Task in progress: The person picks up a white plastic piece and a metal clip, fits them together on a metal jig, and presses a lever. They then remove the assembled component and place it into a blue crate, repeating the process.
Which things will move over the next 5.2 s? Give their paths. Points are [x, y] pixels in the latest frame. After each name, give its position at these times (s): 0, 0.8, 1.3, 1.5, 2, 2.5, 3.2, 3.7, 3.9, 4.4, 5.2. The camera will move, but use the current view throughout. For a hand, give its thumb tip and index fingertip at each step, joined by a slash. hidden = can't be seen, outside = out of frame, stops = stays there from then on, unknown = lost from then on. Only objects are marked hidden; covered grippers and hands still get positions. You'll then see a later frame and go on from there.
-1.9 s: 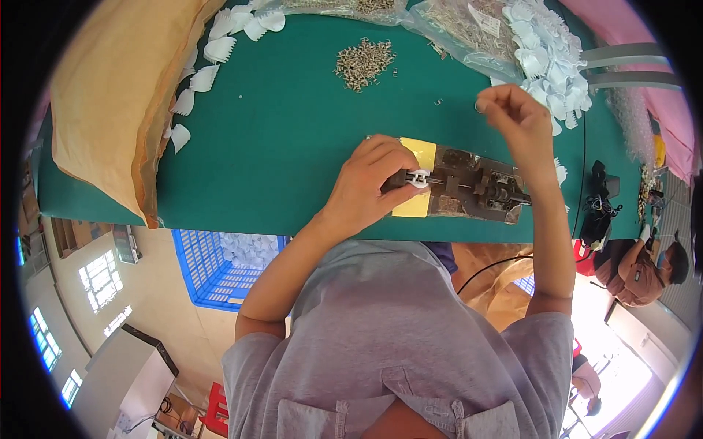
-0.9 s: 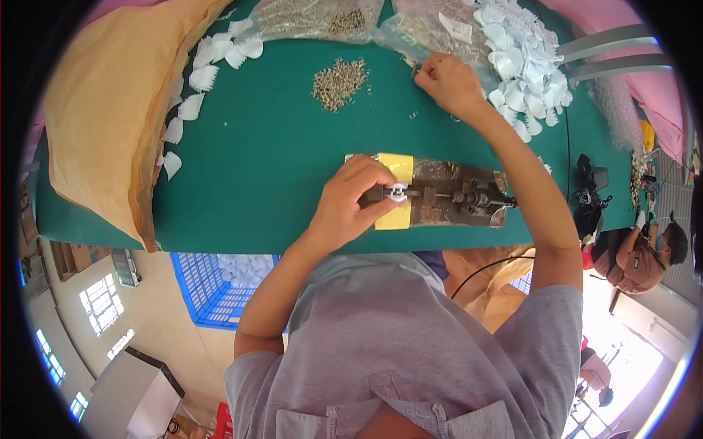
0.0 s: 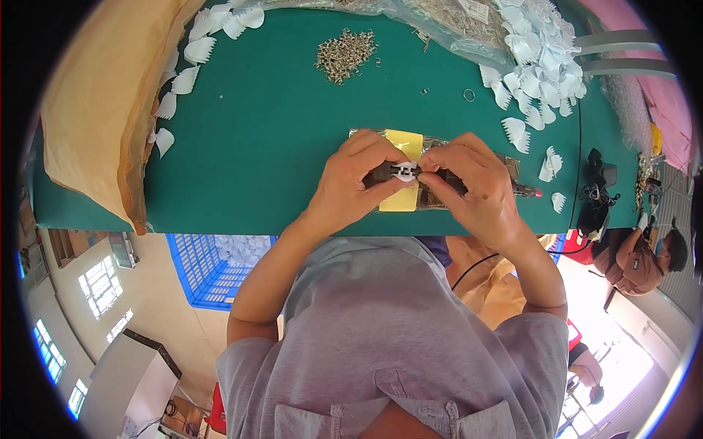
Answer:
white plastic claw clip: [405, 171] [404, 172] [400, 171] [398, 170] [402, 171] [406, 171] [407, 169] [406, 172] [401, 171] [402, 169] [229, 236]
red-handled press lever: [532, 192] [532, 192] [534, 193] [532, 192] [532, 192] hidden hidden [535, 193] [536, 192] [564, 200] [547, 186]
left hand: [404, 184]/[400, 164] [404, 183]/[397, 166] [400, 180]/[396, 166] [398, 179]/[394, 166] [407, 183]/[397, 164] [412, 183]/[404, 164] [412, 181]/[404, 162] [406, 181]/[401, 167] [402, 178]/[398, 166] [409, 179]/[401, 165] [239, 241]/[224, 224]
right hand: [426, 178]/[425, 164] [511, 171]/[516, 165] [542, 191]/[542, 184] [462, 191]/[465, 182] [417, 175]/[426, 173] [425, 171]/[429, 168] [428, 166]/[436, 160] [549, 182]/[546, 179] [543, 183]/[539, 186] [598, 175]/[574, 192] [571, 165]/[563, 175]

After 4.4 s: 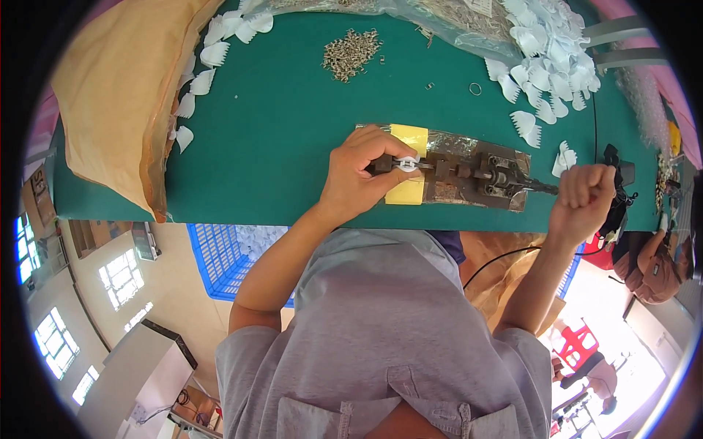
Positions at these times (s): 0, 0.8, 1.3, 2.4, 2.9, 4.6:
white plastic claw clip: [406, 164] [243, 226] hidden hidden hidden hidden
red-handled press lever: [573, 193] [559, 182] [554, 183] [545, 188] stops
white plastic clip half: [183, 137] [183, 137] hidden [407, 186] [406, 168] [403, 167]
white plastic clip half: [509, 88] [509, 88] [509, 88] [508, 89] [506, 93] [402, 156]
left hand: [414, 173]/[405, 159] [252, 232]/[238, 215] [199, 124]/[196, 129] [402, 192]/[406, 187] [399, 171]/[407, 145] [397, 173]/[396, 123]
right hand: [609, 167]/[584, 185] [585, 159]/[576, 170] [571, 162]/[563, 168] [513, 98]/[502, 83] [514, 98]/[507, 87] [421, 158]/[420, 147]

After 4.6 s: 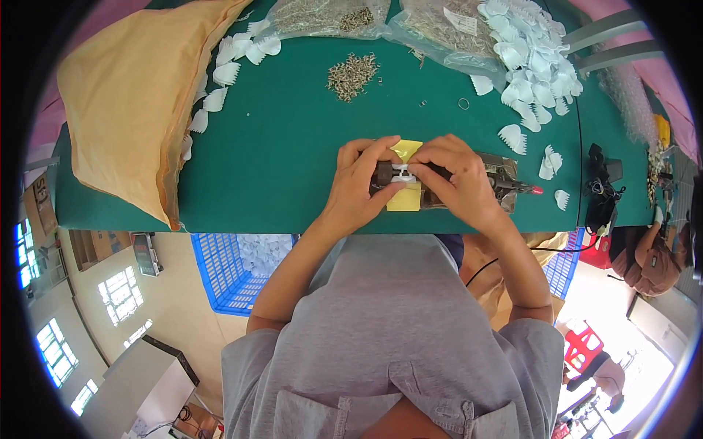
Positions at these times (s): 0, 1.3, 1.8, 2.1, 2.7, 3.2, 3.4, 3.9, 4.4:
small metal spring: [423, 103] [422, 107] [405, 172] stops
right hand: [419, 169]/[418, 159] [424, 109]/[424, 105] [417, 170]/[418, 167] [415, 171]/[416, 167] [414, 172]/[417, 167] [416, 172]/[421, 166] [452, 133]/[452, 133] [467, 103]/[469, 99] [401, 86]/[401, 80]

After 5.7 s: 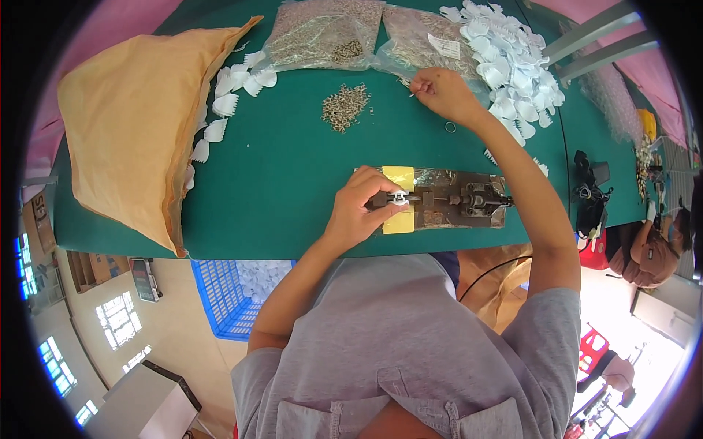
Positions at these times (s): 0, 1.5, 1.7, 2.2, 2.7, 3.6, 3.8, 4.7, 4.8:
red-handled press lever: [519, 203] [519, 203] [519, 203] [519, 203] [519, 203] [524, 199] [549, 204] [526, 201] [533, 201]
thin metal pin: [413, 93] [411, 196] [412, 196] [402, 200] [398, 203] [412, 197] hidden hidden hidden
right hand: [415, 95]/[416, 91] [416, 200]/[418, 195] [417, 202]/[419, 195] [404, 210]/[405, 198] [404, 207]/[405, 202] [532, 188]/[525, 192] [569, 174]/[560, 182] [539, 163]/[523, 189] [555, 162]/[540, 189]

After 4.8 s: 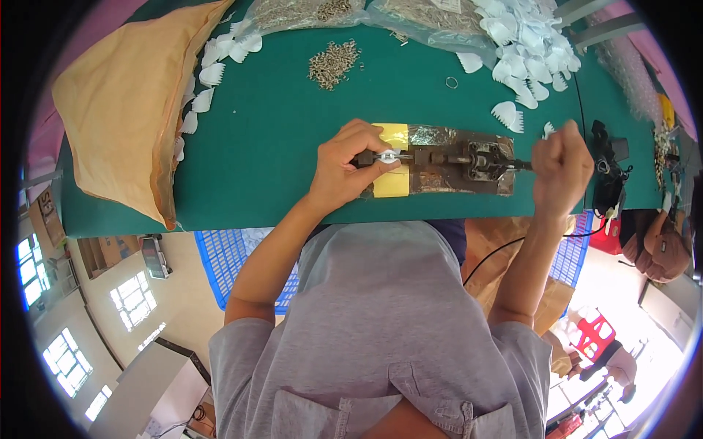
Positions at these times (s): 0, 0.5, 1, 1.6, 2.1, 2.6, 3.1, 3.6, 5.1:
red-handled press lever: [547, 167] [543, 169] [541, 170] [563, 171] [559, 169] [553, 166] [550, 170] [543, 169] [540, 173]
left hand: [394, 161]/[387, 153] [395, 162]/[394, 155] [398, 165]/[404, 159] [397, 161]/[398, 150] [398, 166]/[394, 154] [397, 163]/[394, 153] [399, 168]/[395, 154] [223, 199]/[214, 183] [239, 63]/[221, 50]
right hand: [573, 125]/[556, 154] [501, 141]/[505, 130] [548, 180]/[544, 168] [593, 163]/[572, 161] [598, 146]/[582, 179] [586, 137]/[573, 171] [583, 151]/[576, 182] [572, 148]/[568, 172] [572, 166]/[561, 178]

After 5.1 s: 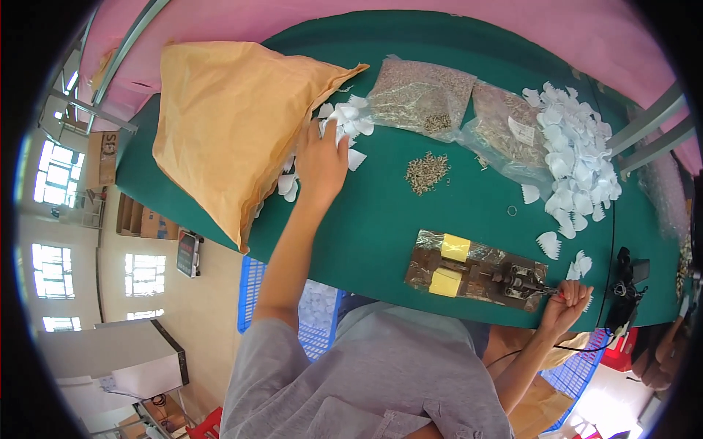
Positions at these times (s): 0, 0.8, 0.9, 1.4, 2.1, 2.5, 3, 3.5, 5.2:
white plastic clip half: [549, 244] [549, 244] [549, 244] [549, 244] [495, 225] [451, 261] stops
white plastic clip half: hidden [374, 166] [376, 168] [386, 162] [454, 272] stops
bunch of white plastic clip halves: [343, 121] [325, 191] [331, 187] stops
left hand: [347, 140]/[334, 121] [358, 166]/[358, 148] [368, 170]/[366, 151] [387, 169]/[396, 153] [439, 274]/[449, 263] [440, 269]/[451, 226] [440, 272]/[449, 227] [440, 270]/[447, 224] [443, 275]/[445, 256]
right hand: [592, 288]/[580, 299] [594, 285]/[583, 296] [594, 285]/[583, 297] [563, 245]/[565, 240] [502, 230]/[509, 226] [468, 268]/[464, 262] [455, 272]/[455, 264] [455, 264]/[455, 259] [462, 256]/[463, 253]

